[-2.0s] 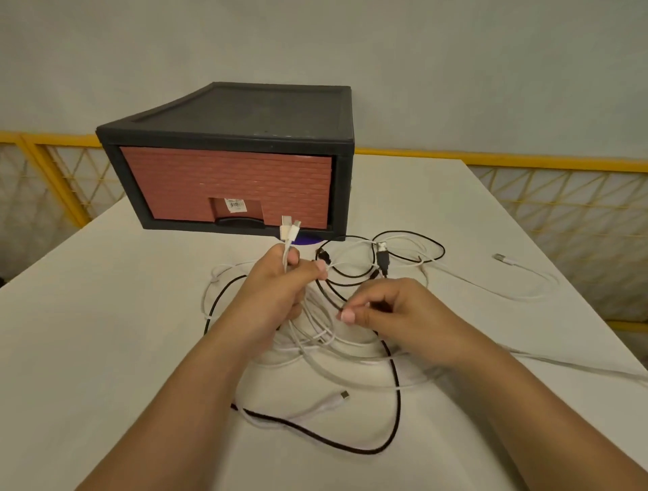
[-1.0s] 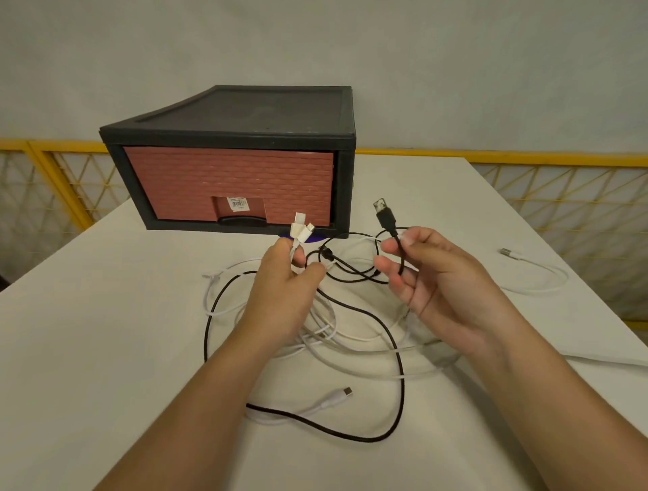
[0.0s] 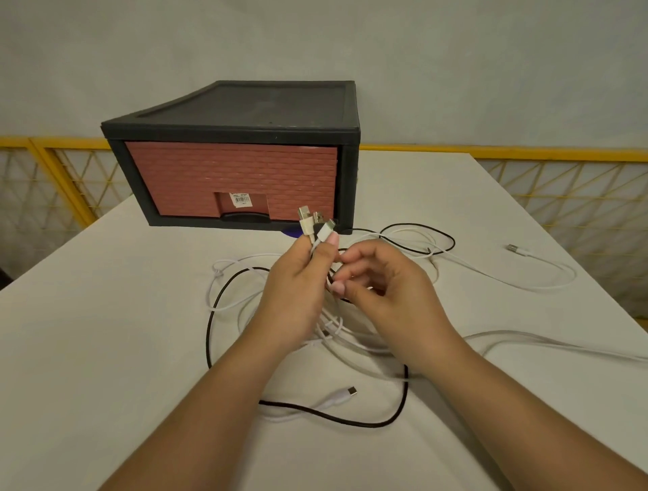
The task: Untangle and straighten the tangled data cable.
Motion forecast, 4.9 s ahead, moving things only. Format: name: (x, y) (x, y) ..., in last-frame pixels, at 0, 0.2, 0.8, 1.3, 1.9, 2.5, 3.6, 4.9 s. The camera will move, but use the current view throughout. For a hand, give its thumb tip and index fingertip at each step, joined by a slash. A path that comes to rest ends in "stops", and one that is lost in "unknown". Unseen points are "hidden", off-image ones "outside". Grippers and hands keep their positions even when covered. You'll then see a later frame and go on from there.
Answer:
bunch of white USB cables: (330, 340) (322, 316) (332, 316) (323, 318) (322, 344) (303, 330) (316, 317) (328, 345)
thick black USB cable: (405, 390) (397, 385) (386, 372) (429, 184) (356, 281) (338, 180) (352, 175) (207, 147)
left hand: (333, 229)/(336, 263) (289, 211)/(306, 243) (266, 198)/(283, 229) (237, 195)/(249, 226) (354, 269)/(335, 248) (271, 200)/(278, 215) (245, 198)/(240, 215) (286, 209)/(289, 231)
right hand: (333, 284)/(336, 259) (346, 283)/(342, 261) (354, 308)/(339, 295) (472, 205)/(459, 186) (357, 280)/(358, 276) (325, 324)/(321, 322) (413, 237)/(399, 243) (335, 287)/(356, 256)

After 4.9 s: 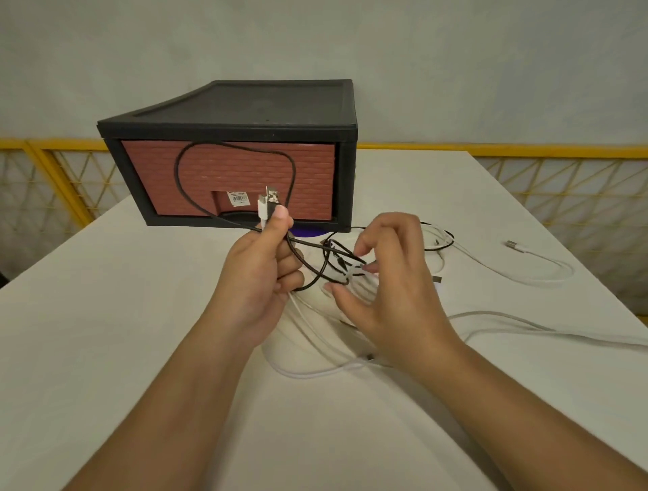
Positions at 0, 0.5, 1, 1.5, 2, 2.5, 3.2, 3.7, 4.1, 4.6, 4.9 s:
bunch of white USB cables: (326, 342) (337, 315) (339, 315) (342, 326) (386, 349) (462, 402) (358, 489) (488, 435) (536, 446) (505, 429) (469, 420)
thick black USB cable: (202, 143) (169, 157) (156, 154) (186, 147) (505, 199) outside outside (641, 383) (628, 329) (585, 349) (550, 355)
left hand: (283, 206)/(286, 228) (267, 203)/(266, 226) (261, 199)/(260, 225) (279, 201)/(286, 223) (274, 216)/(268, 210) (247, 118)/(206, 207) (89, 8)/(105, 189) outside (6, 57)/(32, 205) (22, 70)/(33, 201) (59, 122)/(55, 222)
right hand: (333, 284)/(353, 252) (353, 263)/(363, 274) (353, 271)/(351, 292) (351, 249)/(335, 264) outside (638, 258)/(628, 212) (362, 463)/(415, 374) (632, 359)/(595, 335) outside outside outside/(629, 338)

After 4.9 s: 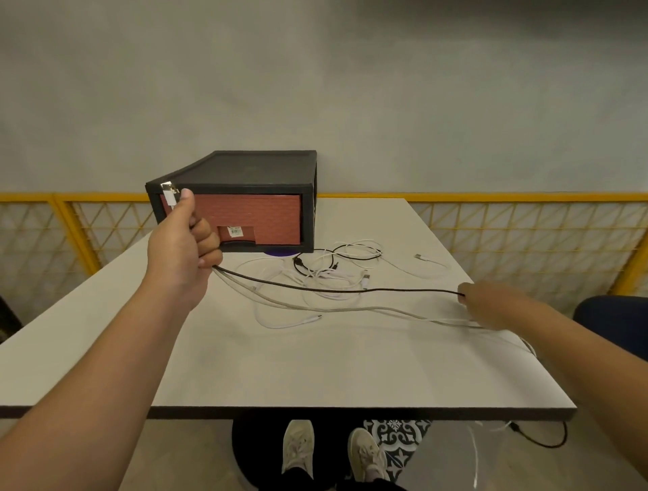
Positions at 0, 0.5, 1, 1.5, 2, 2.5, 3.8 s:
bunch of white USB cables: (349, 310) (322, 314) (290, 333) (291, 334) (295, 334) (295, 334) (291, 320)
thick black USB cable: (395, 290) (344, 296) (331, 305) (332, 308) (339, 307) (339, 304) (354, 287)
left hand: (188, 190)/(189, 223) (201, 216)/(200, 232) (258, 236)/(250, 248) (263, 246)/(252, 256) (262, 244)/(247, 253) (260, 241)/(253, 253) (267, 234)/(274, 250)
right hand: (474, 303)/(469, 300) (397, 257)/(378, 257) (305, 261)/(303, 264) (311, 263)/(309, 257) (322, 213)/(310, 218) (316, 212)/(325, 225) (270, 250)/(266, 250)

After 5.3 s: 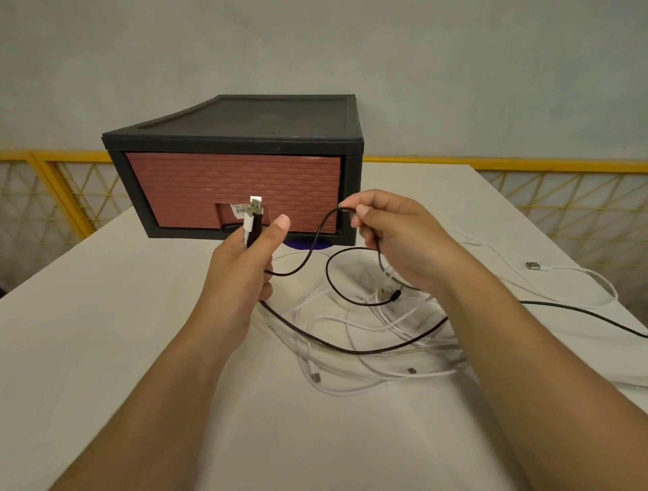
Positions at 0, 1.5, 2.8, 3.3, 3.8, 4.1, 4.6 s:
bunch of white USB cables: (344, 350) (330, 322) (463, 442) (518, 456) (537, 483) (472, 474) (324, 468)
thick black USB cable: (415, 339) (391, 320) (570, 393) (589, 408) (596, 428) (587, 432) outside
thin black USB cable: (349, 249) (334, 188) (522, 282) (541, 259) (494, 336) (492, 390) outside
left hand: (286, 214)/(281, 245) (196, 212)/(204, 223) (104, 138)/(122, 179) (110, 119)/(152, 164) outside/(15, 170) (116, 161)/(119, 157) (99, 112)/(159, 176)
right hand: (358, 209)/(338, 207) (369, 200)/(365, 215) outside outside outside (591, 283)/(565, 230) (268, 329)/(282, 325)

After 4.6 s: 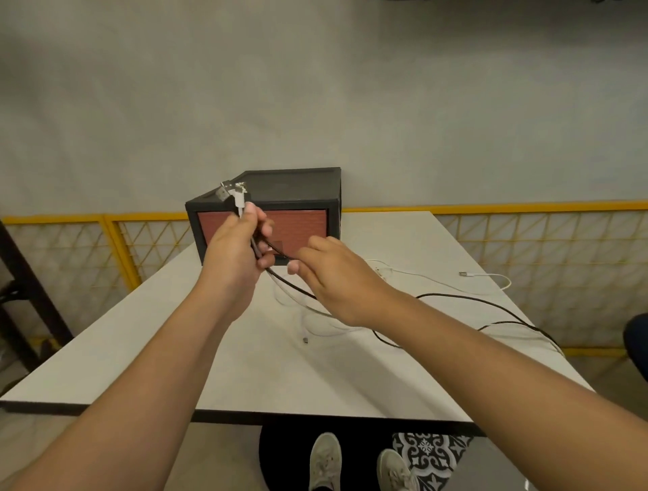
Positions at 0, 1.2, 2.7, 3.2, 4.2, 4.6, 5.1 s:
bunch of white USB cables: (309, 308) (377, 282) (362, 339) (319, 367) (334, 372) (334, 373) (326, 371)
thick black USB cable: (430, 295) (387, 289) (388, 340) (404, 325) stops
thin black USB cable: (385, 341) (377, 277) (376, 319) (388, 309) stops
thin white USB cable: (425, 278) (425, 278) (406, 278) (347, 277) (324, 286) (332, 275) (309, 293)
left hand: (249, 203)/(265, 217) (235, 223)/(249, 237) (283, 283)/(288, 296) (297, 286)/(306, 297) (316, 305)/(317, 299) (306, 294)/(309, 299) (290, 282)/(305, 300)
right hand: (291, 261)/(294, 269) (497, 276)/(510, 285) (416, 267)/(434, 254) (330, 329)/(312, 333) (326, 279)/(315, 279) (329, 280)/(318, 282) (312, 301)/(302, 302)

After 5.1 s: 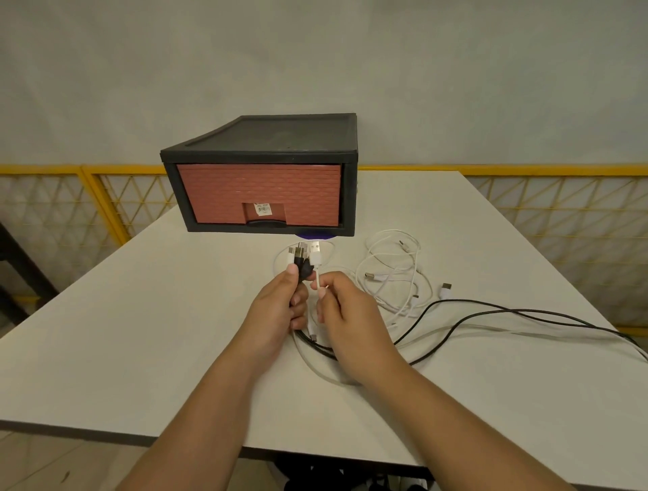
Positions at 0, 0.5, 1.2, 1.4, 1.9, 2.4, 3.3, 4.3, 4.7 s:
bunch of white USB cables: (339, 383) (414, 343) (413, 327) (336, 343) (361, 349) (356, 360) (343, 355) (345, 355) (362, 357)
thick black USB cable: (448, 333) (446, 334) (438, 325) (440, 306) (411, 337) (411, 343) (399, 340) (406, 336) (411, 338)
thin black USB cable: (427, 307) (426, 307) (421, 302) (424, 288) (394, 316) (398, 323) (389, 320) (390, 320) (396, 319)
thin white USB cable: (319, 279) (306, 278) (299, 296) (316, 303) (378, 282) (334, 241) (325, 229) (370, 231) (419, 260)
left hand: (294, 262)/(313, 286) (292, 258)/(298, 296) (268, 261)/(276, 273) (253, 260)/(256, 278) (258, 256)/(246, 286) (287, 254)/(290, 272) (264, 252)/(266, 273) (270, 255)/(254, 280) (278, 260)/(259, 282)
right hand: (322, 289)/(310, 290) (307, 285)/(305, 275) (314, 293)/(305, 294) (337, 293)/(331, 301) (442, 254)/(440, 258) (341, 238)/(346, 228) (375, 238)/(372, 242) (457, 202)/(450, 201) (543, 254)/(529, 262)

